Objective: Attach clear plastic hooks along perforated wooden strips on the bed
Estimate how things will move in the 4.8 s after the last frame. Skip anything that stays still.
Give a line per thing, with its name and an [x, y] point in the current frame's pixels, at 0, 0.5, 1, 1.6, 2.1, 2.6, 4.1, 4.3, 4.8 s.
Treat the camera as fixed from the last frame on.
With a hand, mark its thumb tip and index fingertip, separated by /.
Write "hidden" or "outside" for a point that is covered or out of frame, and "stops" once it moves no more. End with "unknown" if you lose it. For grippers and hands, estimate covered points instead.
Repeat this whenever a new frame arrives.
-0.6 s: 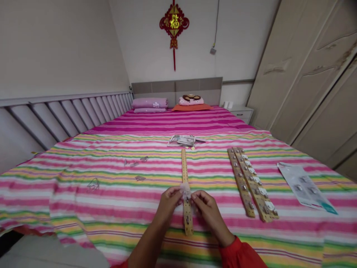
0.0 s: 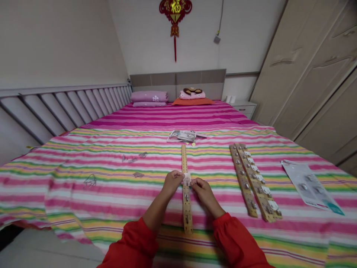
clear plastic adhesive hook: [138, 175] [138, 175] [138, 175] [138, 175] [138, 175] [137, 175] [183, 198] [182, 209] [183, 219]
left hand: [186, 175]/[184, 177] [183, 177]/[184, 179] [183, 177]/[183, 178] [184, 176]/[181, 178] [183, 172]/[181, 178] [141, 175]/[142, 173] [174, 200]/[176, 202] [172, 207]/[176, 210] [175, 212]/[178, 220]
right hand: [191, 181]/[194, 187] [190, 182]/[193, 187] [190, 181]/[193, 188] [189, 183]/[192, 185] [190, 179]/[194, 186] [191, 179]/[195, 188] [182, 203]/[185, 183] [189, 201]/[187, 181] [185, 212]/[183, 216]

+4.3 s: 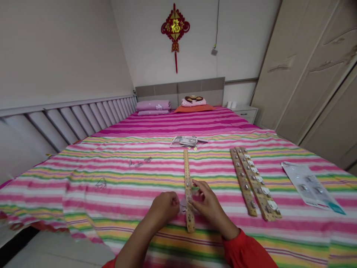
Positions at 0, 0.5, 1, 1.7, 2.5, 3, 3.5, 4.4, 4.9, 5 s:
clear plastic adhesive hook: [183, 205] [184, 211] [191, 192] [188, 172] stops
clear plastic adhesive hook: [147, 160] [147, 160] [147, 160] [147, 160] [147, 160] [147, 160] [147, 160] [147, 157] [173, 171] [177, 169]
left hand: [175, 205]/[178, 208] [177, 209]/[180, 216] [184, 186]/[183, 183] [186, 170]/[185, 170] [185, 171]/[184, 172] [187, 170]/[184, 174] [185, 167]/[184, 173] [143, 156]/[144, 156] [173, 172]/[172, 173] [178, 171]/[177, 172]
right hand: [190, 200]/[188, 181] [186, 208]/[185, 211] [196, 193]/[197, 196] [190, 171]/[194, 175] [190, 172]/[193, 176] [190, 172]/[193, 176] [189, 172]/[192, 174] [192, 168]/[194, 176] stops

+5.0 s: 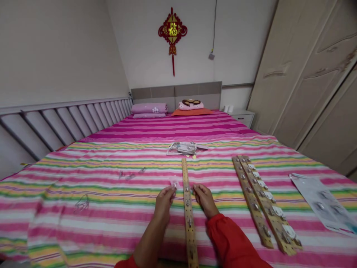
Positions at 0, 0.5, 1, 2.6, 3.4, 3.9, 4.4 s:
clear plastic adhesive hook: [175, 185] [187, 183] [186, 177] [186, 180] [186, 181] stops
clear plastic adhesive hook: [142, 170] [142, 170] [142, 170] [142, 170] [142, 170] [145, 167] [151, 166]
left hand: [176, 188]/[174, 188] [188, 185]/[186, 186] [186, 176]/[185, 177] [184, 176]/[182, 175] unknown
right hand: [194, 184]/[194, 190] [194, 185]/[193, 187] [190, 180]/[191, 184] [189, 177]/[191, 182] [187, 177]/[191, 181] unknown

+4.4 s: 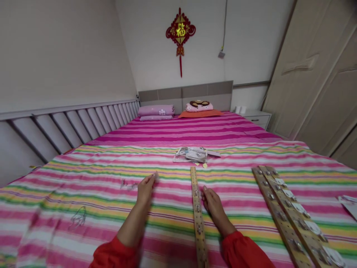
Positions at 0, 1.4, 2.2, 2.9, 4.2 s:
clear plastic adhesive hook: [156, 176] [210, 250] [210, 265] [199, 196] [194, 179]
left hand: [156, 175]/[156, 175] [212, 256]/[204, 245] [206, 248]/[201, 245] [196, 187]/[193, 188] [192, 175]/[190, 175]

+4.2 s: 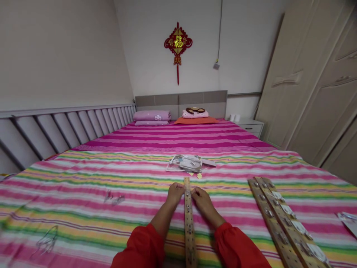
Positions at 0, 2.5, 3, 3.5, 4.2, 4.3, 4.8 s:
clear plastic adhesive hook: [119, 199] [119, 199] [119, 201] [122, 196] [174, 242] [182, 250] outside
left hand: [185, 188]/[183, 187] outside/[186, 250] [119, 206]/[121, 202] [120, 194]/[121, 194] [173, 246]/[171, 249] [182, 256]/[178, 257] outside
right hand: [192, 192]/[195, 196] outside/[206, 255] unknown

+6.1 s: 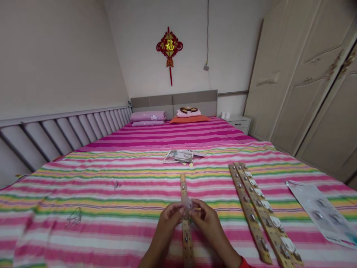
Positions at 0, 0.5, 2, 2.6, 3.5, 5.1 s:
clear plastic adhesive hook: [187, 205] [184, 205] [182, 176] [183, 176] [183, 179] [183, 181]
left hand: [186, 210]/[184, 206] [176, 198]/[179, 200] [181, 176]/[180, 177] [180, 177]/[179, 177] [183, 181]/[183, 175] [172, 217]/[174, 207]
right hand: [187, 211]/[188, 201] [190, 206]/[187, 202] [185, 176]/[188, 180] [185, 177]/[188, 182] [185, 179]/[189, 179] outside

